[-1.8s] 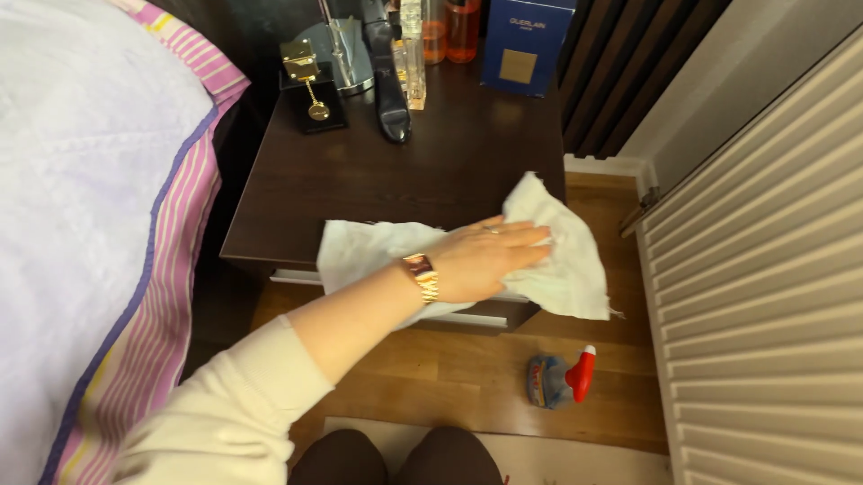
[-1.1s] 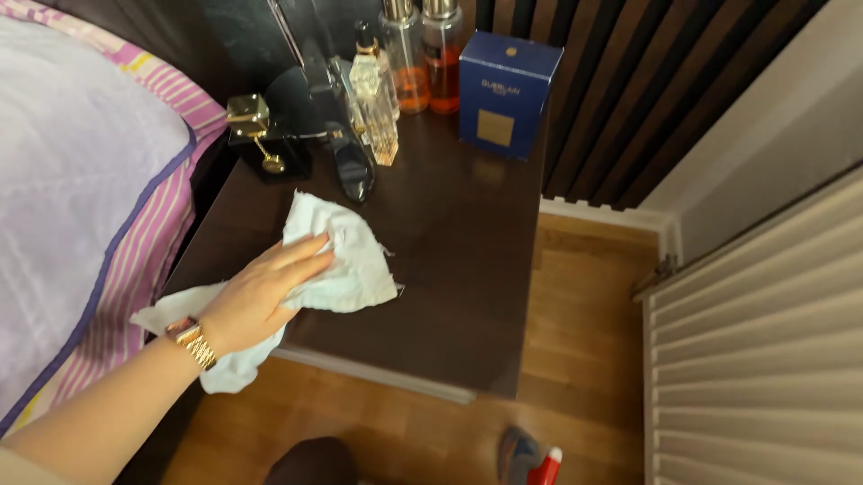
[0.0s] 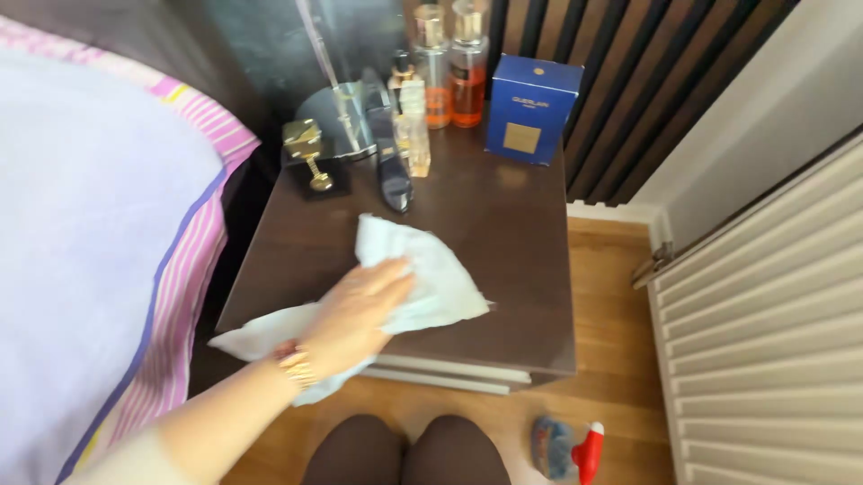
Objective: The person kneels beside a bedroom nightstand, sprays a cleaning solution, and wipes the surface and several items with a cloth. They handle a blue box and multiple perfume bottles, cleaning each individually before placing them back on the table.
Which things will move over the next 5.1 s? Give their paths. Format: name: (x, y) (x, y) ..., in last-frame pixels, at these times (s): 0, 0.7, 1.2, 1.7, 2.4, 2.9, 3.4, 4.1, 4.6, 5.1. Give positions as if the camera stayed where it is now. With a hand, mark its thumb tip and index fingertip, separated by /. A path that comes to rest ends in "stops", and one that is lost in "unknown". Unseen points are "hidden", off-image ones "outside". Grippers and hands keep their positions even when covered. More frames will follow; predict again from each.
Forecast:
pale blue-white cleaning cloth: (391, 294) (443, 273) (491, 222) (499, 164) (495, 317) (286, 295) (288, 311) (488, 290) (479, 281) (480, 283)
blue Guerlain perfume box: (530, 109) (525, 126) (682, 139) (677, 323) (668, 407) (524, 332) (504, 308) (524, 338) (520, 321) (522, 319)
left hand: (397, 321)/(418, 281) (484, 268)/(483, 225) (526, 196)/(537, 179) (527, 135)/(538, 124) (531, 336)/(559, 312) (312, 306)/(320, 272) (313, 296)/(304, 272) (506, 299)/(542, 281) (500, 277)/(530, 252) (495, 272)/(525, 243)
right hand: (628, 455)/(627, 432) (522, 156)/(555, 111) (659, 180)/(736, 137) (647, 356)/(726, 335) (633, 424)/(719, 432) (512, 351)/(570, 352) (490, 330)/(547, 325) (485, 331)/(538, 321) (487, 332)/(539, 314) (489, 332)/(535, 321)

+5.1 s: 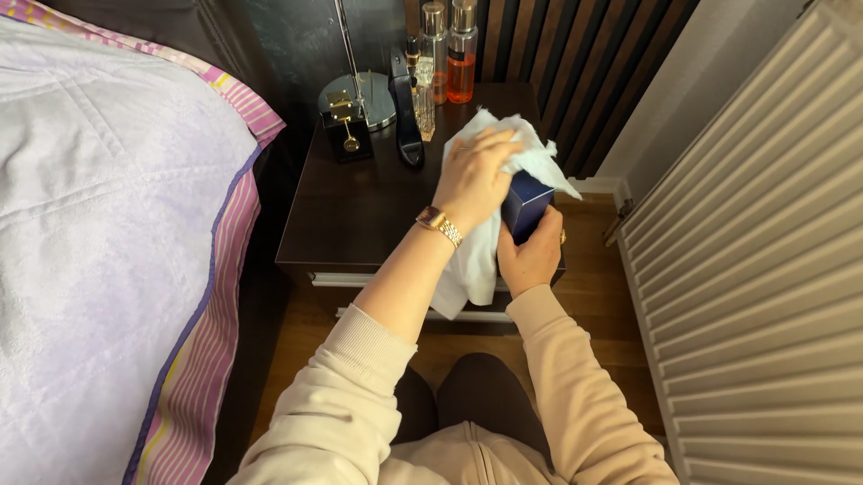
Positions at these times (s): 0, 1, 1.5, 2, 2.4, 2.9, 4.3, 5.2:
pale blue-white cleaning cloth: (492, 186) (453, 188) (498, 200) (455, 205) (441, 220) (470, 278) (465, 266) (461, 257)
blue Guerlain perfume box: (526, 202) (542, 196) (541, 245) (549, 234) (511, 240) (546, 270) stops
left hand: (503, 175)/(523, 152) (427, 171)/(449, 170) (505, 198)/(505, 146) (449, 209)/(455, 192) (449, 207)/(480, 210) (494, 252)/(498, 248) (483, 265)/(484, 248) (478, 251)/(476, 228)
right hand: (501, 223)/(534, 211) (518, 222)/(555, 221) (527, 250)/(544, 238) (545, 254)/(568, 246) (492, 301)/(551, 248) (549, 297)/(522, 267) (565, 258)/(569, 245) (585, 273)/(571, 261)

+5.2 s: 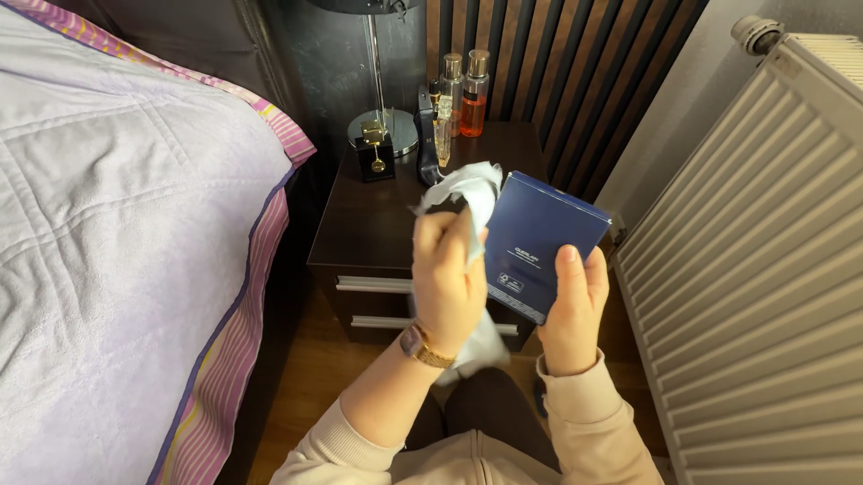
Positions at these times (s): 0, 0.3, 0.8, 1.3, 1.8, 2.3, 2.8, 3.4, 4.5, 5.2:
pale blue-white cleaning cloth: (469, 232) (474, 240) (464, 240) (460, 247) (476, 263) (450, 261) (437, 262) (410, 272) (498, 273) (363, 182)
blue Guerlain perfume box: (539, 247) (538, 250) (534, 256) (533, 252) (544, 236) (533, 239) (486, 230) (517, 231) (540, 255) (529, 205)
left hand: (483, 227)/(482, 209) (497, 219)/(496, 196) (500, 219)/(490, 213) (500, 226)/(489, 225) (528, 268)/(514, 259) (475, 238)/(465, 236) (430, 234)/(428, 235) (406, 219)/(404, 215) (491, 294)/(493, 285) (335, 144)/(319, 127)
right hand: (569, 243)/(557, 236) (580, 265)/(535, 231) (575, 255)/(525, 239) (579, 256)/(528, 235) (582, 252)/(535, 226) (579, 248)/(534, 219) (433, 297)/(480, 236) (469, 292)/(562, 215) (495, 306)/(565, 240) (497, 242)/(573, 203)

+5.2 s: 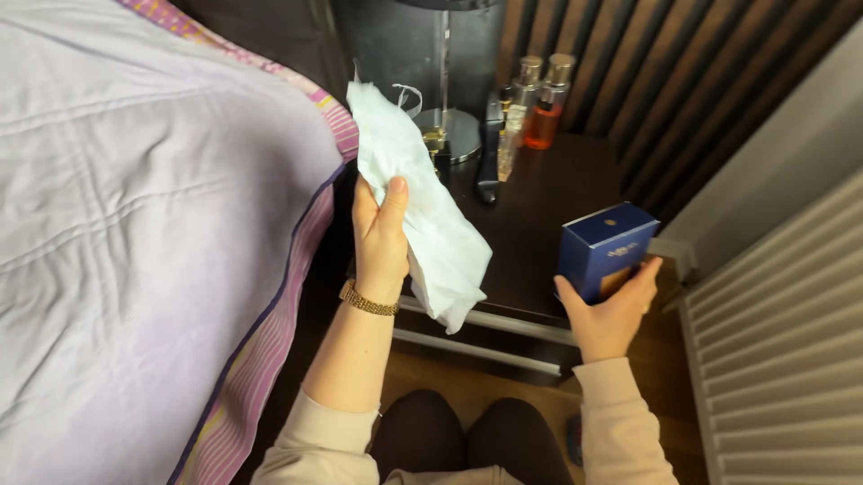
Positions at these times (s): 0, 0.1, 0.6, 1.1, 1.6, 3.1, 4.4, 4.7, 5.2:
pale blue-white cleaning cloth: (425, 216) (424, 236) (469, 282) (468, 304) (403, 245) (488, 250) (567, 165) (547, 201) (484, 244)
blue Guerlain perfume box: (605, 252) (610, 253) (620, 258) (620, 258) (620, 258) (634, 270) (625, 266) (625, 260) (621, 247)
left hand: (400, 172)/(384, 147) (398, 185)/(386, 160) (460, 268)/(468, 235) (498, 375)/(445, 276) (402, 263)/(380, 225) (533, 266)/(548, 246) (602, 171)/(613, 165) (588, 208)/(599, 201) (531, 255)/(547, 234)
right hand: (559, 286)/(662, 259) (559, 285)/(663, 261) (501, 364)/(559, 277) (483, 289)/(474, 288) (485, 304)/(491, 287) (580, 291)/(687, 268) (570, 289)/(675, 271) (571, 283)/(675, 266) (575, 276)/(658, 241)

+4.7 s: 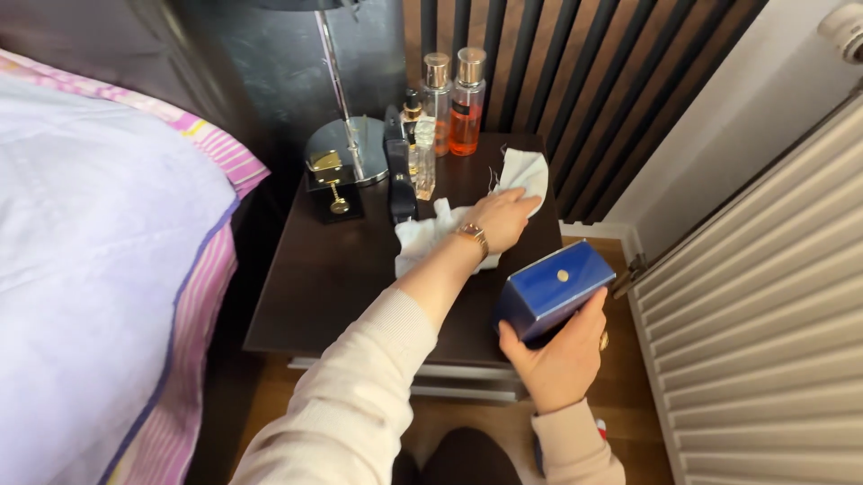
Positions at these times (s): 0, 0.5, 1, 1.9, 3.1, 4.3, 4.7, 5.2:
pale blue-white cleaning cloth: (475, 216) (407, 280) (354, 294) (345, 292) (351, 294) (418, 258) (428, 273) (448, 289)
blue Guerlain perfume box: (553, 294) (548, 277) (538, 219) (529, 128) stops
tall mist bottle with red-orange liquid: (467, 104) (467, 104) (467, 104) (467, 104) (478, 188) (483, 267) (489, 254) (492, 246)
left hand: (518, 219)/(528, 211) (460, 285)/(474, 259) (410, 283)/(420, 254) (401, 283)/(413, 254) (405, 282)/(414, 257) (478, 240)/(484, 213) (506, 227)/(508, 211) (509, 249)/(509, 210)
right hand: (500, 323)/(606, 292) (503, 316)/(587, 264) (489, 257)/(583, 215) (513, 112)/(568, 81) (451, 188)/(490, 121) (457, 259)/(483, 226) (465, 245)/(483, 243) (459, 248)/(487, 240)

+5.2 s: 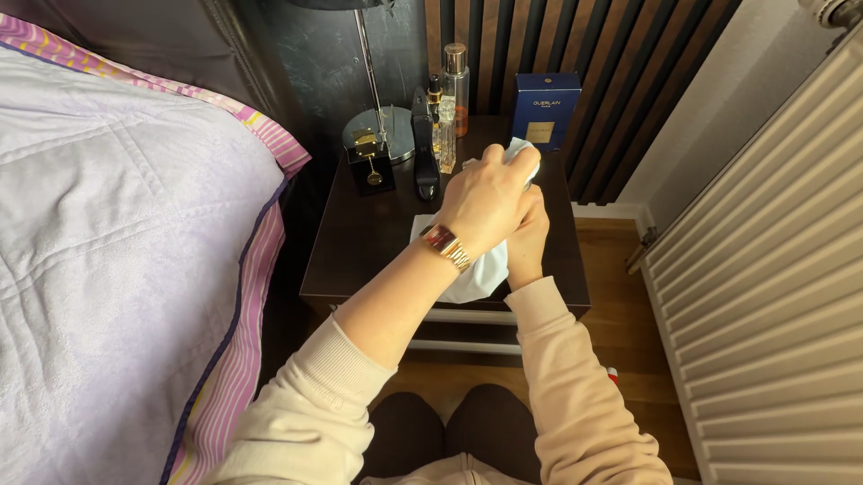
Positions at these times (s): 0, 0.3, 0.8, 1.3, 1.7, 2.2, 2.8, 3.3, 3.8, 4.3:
pale blue-white cleaning cloth: (479, 236) (490, 228) (488, 220) (481, 243) (468, 248) (448, 257) (418, 254) (430, 249) (424, 256) (426, 266)
tall mist bottle with red-orange liquid: (514, 211) (515, 207) (508, 211) (506, 211) (511, 206) (514, 197) (502, 206) (500, 199) (491, 191) (472, 183)
left hand: (529, 200)/(528, 166) (529, 199)/(494, 158) (522, 208)/(482, 165) (521, 225)/(484, 197) (514, 224)/(473, 181) (493, 249)/(497, 212) (480, 230)/(480, 229) (502, 222)/(499, 225) (510, 210)/(506, 208) (508, 203)/(505, 209)
right hand: (486, 209)/(510, 202) (486, 209)/(511, 193) (474, 233)/(502, 199) (481, 243)/(500, 207) (493, 223)/(512, 202) (501, 216)/(525, 202) (472, 221)/(505, 203) (473, 222)/(508, 205) (473, 223)/(506, 202) (466, 225)/(496, 201)

